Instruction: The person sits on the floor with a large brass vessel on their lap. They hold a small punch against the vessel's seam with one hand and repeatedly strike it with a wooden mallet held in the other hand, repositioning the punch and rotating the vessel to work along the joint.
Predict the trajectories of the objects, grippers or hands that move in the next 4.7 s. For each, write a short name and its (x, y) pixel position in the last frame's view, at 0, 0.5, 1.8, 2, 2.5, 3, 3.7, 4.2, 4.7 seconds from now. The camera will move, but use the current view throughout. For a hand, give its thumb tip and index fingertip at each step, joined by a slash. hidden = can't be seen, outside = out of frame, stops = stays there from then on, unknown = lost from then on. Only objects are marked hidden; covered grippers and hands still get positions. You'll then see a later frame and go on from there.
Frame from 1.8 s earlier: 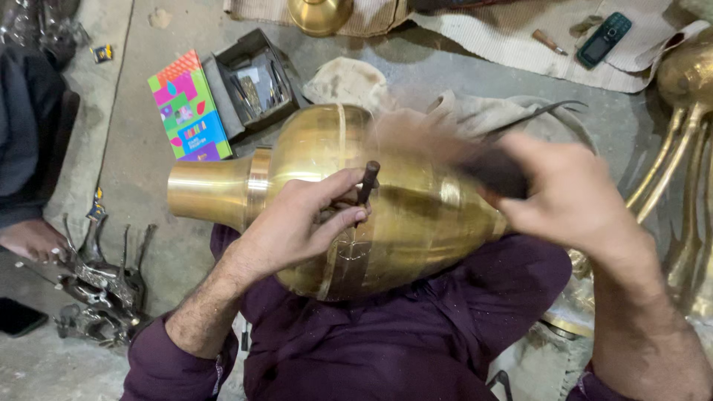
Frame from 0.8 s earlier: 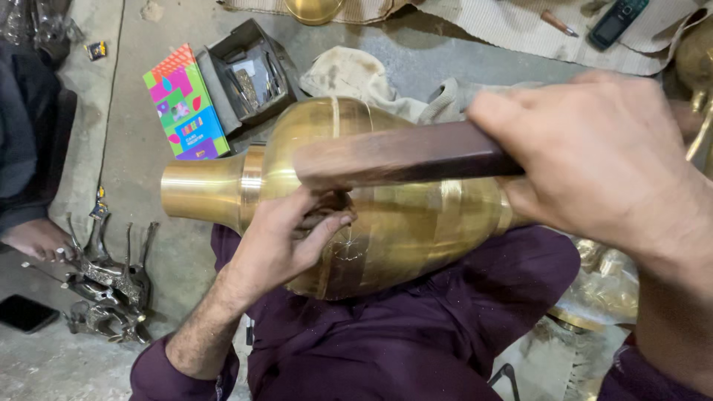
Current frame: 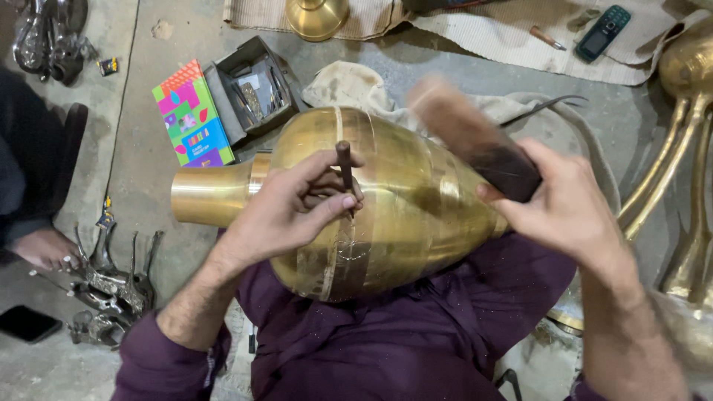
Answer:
small metal punch: (346, 175) (403, 236) (403, 236) (401, 226) (398, 219) (400, 226) (366, 197) (338, 191) (382, 198)
flat wooden mallet: (485, 147) (443, 284) (479, 264) (479, 253) (518, 239) (541, 257) (479, 176) (470, 153) (482, 208)
left hand: (350, 200)/(359, 159) (384, 246)/(416, 238) (377, 246)/(412, 235) (380, 241)/(411, 222) (372, 235)/(405, 213) (370, 238)/(403, 222) (354, 227)/(365, 193) (339, 219)/(339, 181) (363, 228)/(387, 192)
right hand: (488, 201)/(491, 165) (423, 306)/(433, 300) (468, 273)/(481, 270) (476, 263)/(490, 255) (476, 257)/(493, 243) (482, 273)/(498, 256) (525, 194)/(528, 171) (535, 175)/(539, 153) (484, 239)/(501, 212)

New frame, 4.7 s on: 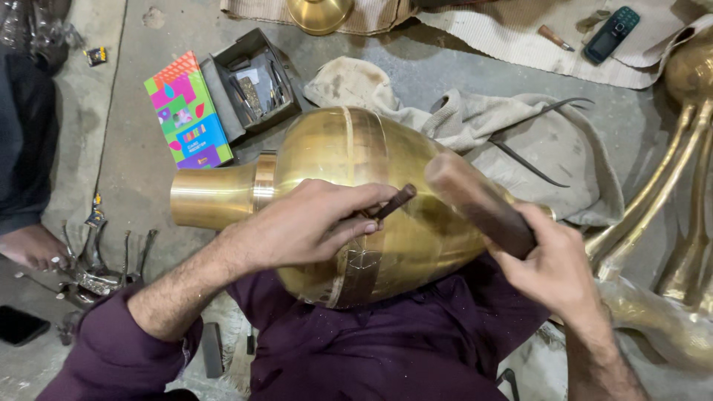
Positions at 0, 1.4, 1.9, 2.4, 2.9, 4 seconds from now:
small metal punch: (392, 204) (426, 216) (422, 227) (410, 197) (346, 207) (344, 225)
flat wooden mallet: (488, 212) (469, 247) (537, 248) (552, 181) (464, 183) (477, 153)
left hand: (373, 234)/(397, 198) (401, 236)/(431, 211) (399, 242)/(432, 222) (389, 224)/(413, 188) (357, 225)/(343, 189) (355, 231)/(343, 214)
right hand: (490, 243)/(508, 216) (468, 276)/(484, 256) (478, 258)/(491, 251) (499, 224)/(512, 207) (507, 211)/(506, 183) (468, 137)/(487, 130)

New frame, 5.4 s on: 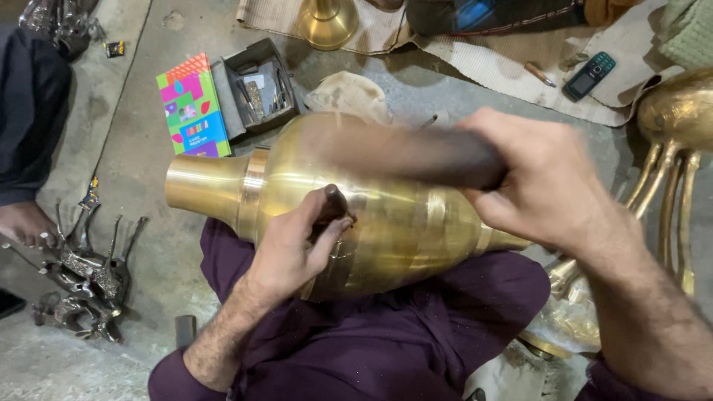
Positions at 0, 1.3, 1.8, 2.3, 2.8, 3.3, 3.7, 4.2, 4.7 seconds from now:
small metal punch: (338, 203) (322, 245) (330, 227) (337, 210) (359, 201) (357, 208) (361, 201) (348, 210) (375, 209)
flat wooden mallet: (435, 157) (434, 192) (422, 217) (434, 164) (487, 131) (478, 143) (468, 171) (446, 175) (481, 192)
left hand: (341, 225)/(335, 203) (343, 244)/(322, 230) (327, 247)/(332, 234) (339, 230)/(334, 217) (352, 228)/(360, 191) (353, 234)/(358, 199) (354, 229)/(362, 193) (348, 234)/(346, 201) (364, 234)/(379, 204)
right hand: (457, 168)/(457, 150) (464, 216)/(458, 183) (451, 189)/(437, 173) (468, 167)/(477, 158) (471, 182)/(475, 150) (467, 198)/(473, 171) (466, 196)/(474, 178) (469, 191)/(470, 173) (470, 217)/(483, 201)

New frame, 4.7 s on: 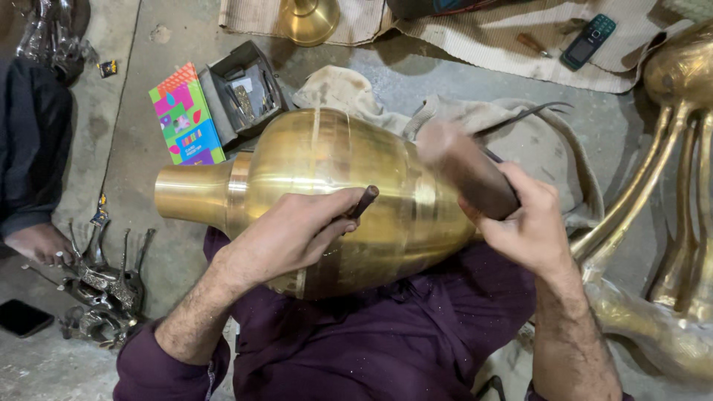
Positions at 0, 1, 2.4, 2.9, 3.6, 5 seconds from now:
small metal punch: (362, 204) (393, 234) hidden (337, 209) (373, 213) (375, 226)
flat wooden mallet: (474, 176) (474, 241) (372, 217) (440, 151) (517, 196) (452, 234)
left hand: (352, 230)/(366, 198) (365, 246)/(403, 230) (319, 251)/(320, 228) (336, 237)/(335, 204) (353, 234)/(377, 205) (353, 244)/(380, 222)
right hand: (464, 204)/(477, 186) (434, 264)/(449, 257) (415, 181)/(416, 168) (460, 181)/(457, 163) (456, 228)/(472, 214) (448, 243)/(462, 233)

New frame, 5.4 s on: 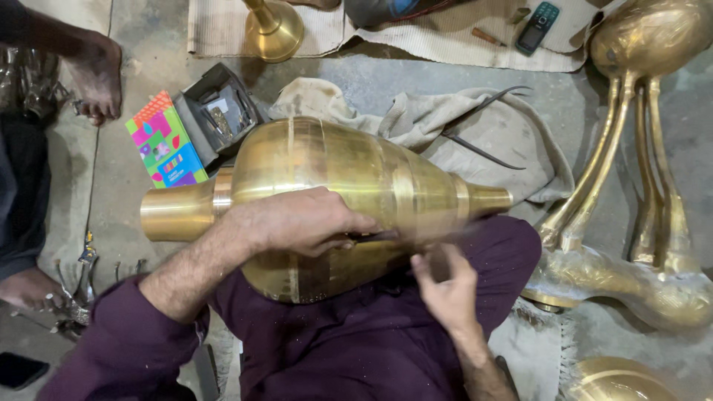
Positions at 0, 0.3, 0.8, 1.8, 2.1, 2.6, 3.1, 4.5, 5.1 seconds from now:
small metal punch: (374, 236) (380, 258) (330, 205) (302, 243) (297, 248) (289, 221) (288, 244) (358, 205) (378, 238)
flat wooden mallet: (440, 239) (467, 278) (463, 245) (419, 224) (376, 210) (431, 193) (345, 211) (425, 203) (422, 255)
left hand: (346, 250)/(380, 232) (344, 261)/(388, 258) (329, 233)/(332, 197) (316, 252)/(302, 232) (313, 253)/(293, 235) (306, 231)/(290, 217) (307, 236)/(280, 224) (342, 227)/(362, 195) (346, 250)/(378, 235)
right hand: (421, 256)/(430, 249) (410, 274)/(420, 271) (431, 270)/(441, 257) (443, 247)/(449, 220) (424, 234)/(418, 189) (451, 202)/(451, 188) (411, 202)/(407, 179) (426, 225)/(441, 194) (412, 267)/(424, 263)

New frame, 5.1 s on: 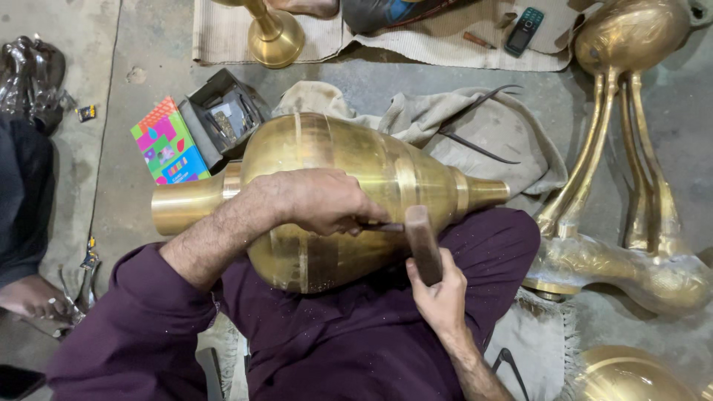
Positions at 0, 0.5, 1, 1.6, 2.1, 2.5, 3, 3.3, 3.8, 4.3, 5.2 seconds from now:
small metal punch: (383, 227) (323, 200) (322, 198) (366, 204) (378, 231) (394, 235) (316, 210) (318, 208) (309, 224) (314, 191) (383, 253)
flat wooden mallet: (424, 247) (415, 209) (414, 126) (442, 202) (471, 246) (425, 262) (413, 199) (403, 148) (378, 174) (486, 162) (493, 304)
left hand: (353, 240)/(383, 225) (326, 220)/(322, 184) (324, 220)/(319, 187) (347, 227)/(371, 196) (351, 242)/(393, 226) (366, 238)/(396, 231) (322, 232)/(313, 198) (322, 232)/(311, 198) (319, 232)/(310, 215) (320, 213)/(314, 177) (353, 258)/(398, 258)
right hand: (416, 258)/(427, 255) (432, 234)/(437, 207) (415, 176)/(408, 152) (431, 223)/(442, 210) (421, 255)/(430, 249) (403, 273)/(416, 264) (447, 216)/(439, 190) (431, 186)/(430, 155) (426, 170)/(411, 158) (445, 232)/(463, 186) (422, 289)/(443, 281)

